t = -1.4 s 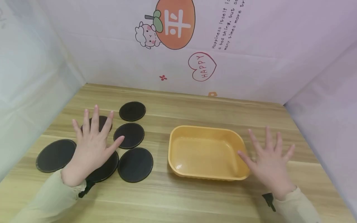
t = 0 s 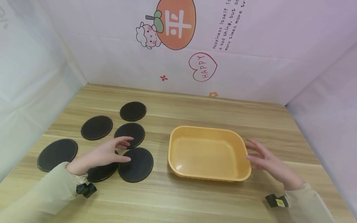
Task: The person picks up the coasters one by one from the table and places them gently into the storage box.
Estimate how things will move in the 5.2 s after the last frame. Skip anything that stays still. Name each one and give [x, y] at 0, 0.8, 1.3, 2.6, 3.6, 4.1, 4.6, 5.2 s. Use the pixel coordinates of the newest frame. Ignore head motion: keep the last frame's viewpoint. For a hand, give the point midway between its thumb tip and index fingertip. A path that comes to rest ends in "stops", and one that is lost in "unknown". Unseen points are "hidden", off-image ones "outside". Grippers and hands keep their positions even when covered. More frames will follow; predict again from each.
round black coaster: [136, 165] [136, 165] [137, 166] [138, 166] [137, 165] [137, 164] [140, 160] [149, 143]
left hand: [136, 149] [139, 156] [139, 159] [137, 159] [137, 161] [136, 155] [136, 149] [142, 137]

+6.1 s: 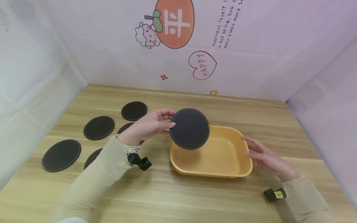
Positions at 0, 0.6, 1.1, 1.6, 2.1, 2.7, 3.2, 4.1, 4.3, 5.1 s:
round black coaster: [190, 129] [217, 124] [226, 135] [224, 147] [223, 150] [222, 152] [222, 152] stops
left hand: [180, 121] [210, 117] [221, 127] [220, 136] [220, 140] [217, 141] [216, 139] [218, 132] [220, 129] [206, 121]

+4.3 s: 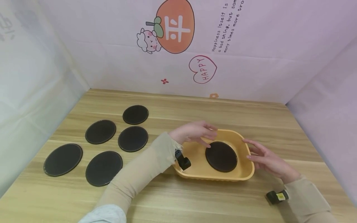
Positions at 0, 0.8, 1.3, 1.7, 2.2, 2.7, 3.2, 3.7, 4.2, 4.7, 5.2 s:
left hand: [221, 132] [206, 124] [185, 125] [174, 129] [161, 134] [146, 132] [139, 133] [140, 138] [140, 140] [139, 139] [136, 134]

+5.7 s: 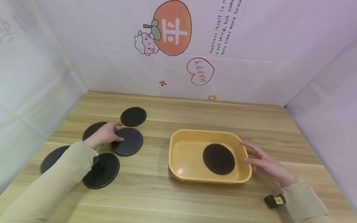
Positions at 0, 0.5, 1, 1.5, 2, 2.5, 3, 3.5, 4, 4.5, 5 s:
round black coaster: [127, 141] [129, 143] [132, 145] [136, 141] [142, 136] [148, 132] [164, 127] [182, 125] [202, 125] [217, 132] [223, 146]
left hand: [127, 131] [126, 135] [128, 135] [129, 132] [134, 130] [139, 127] [154, 122] [172, 118] [192, 118] [208, 124] [216, 135]

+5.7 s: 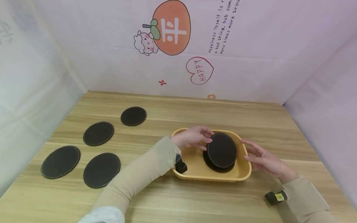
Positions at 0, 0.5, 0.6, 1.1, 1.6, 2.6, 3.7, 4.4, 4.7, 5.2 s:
left hand: [217, 139] [216, 140] [215, 141] [212, 144] [211, 144] [212, 136] [197, 128] [176, 133] [167, 138] [142, 146]

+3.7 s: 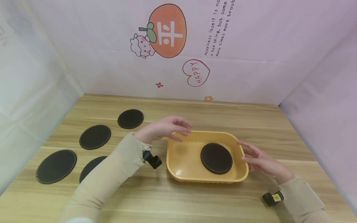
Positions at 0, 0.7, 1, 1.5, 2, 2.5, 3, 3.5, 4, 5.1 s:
round black coaster: [98, 173] [98, 173] [98, 173] [98, 173] [98, 173] [99, 173] [100, 173] [106, 171] [107, 170] [104, 172]
left hand: [193, 130] [174, 135] [164, 140] [139, 149] [118, 156] [111, 171] [113, 173] [120, 170] [121, 168] [114, 160]

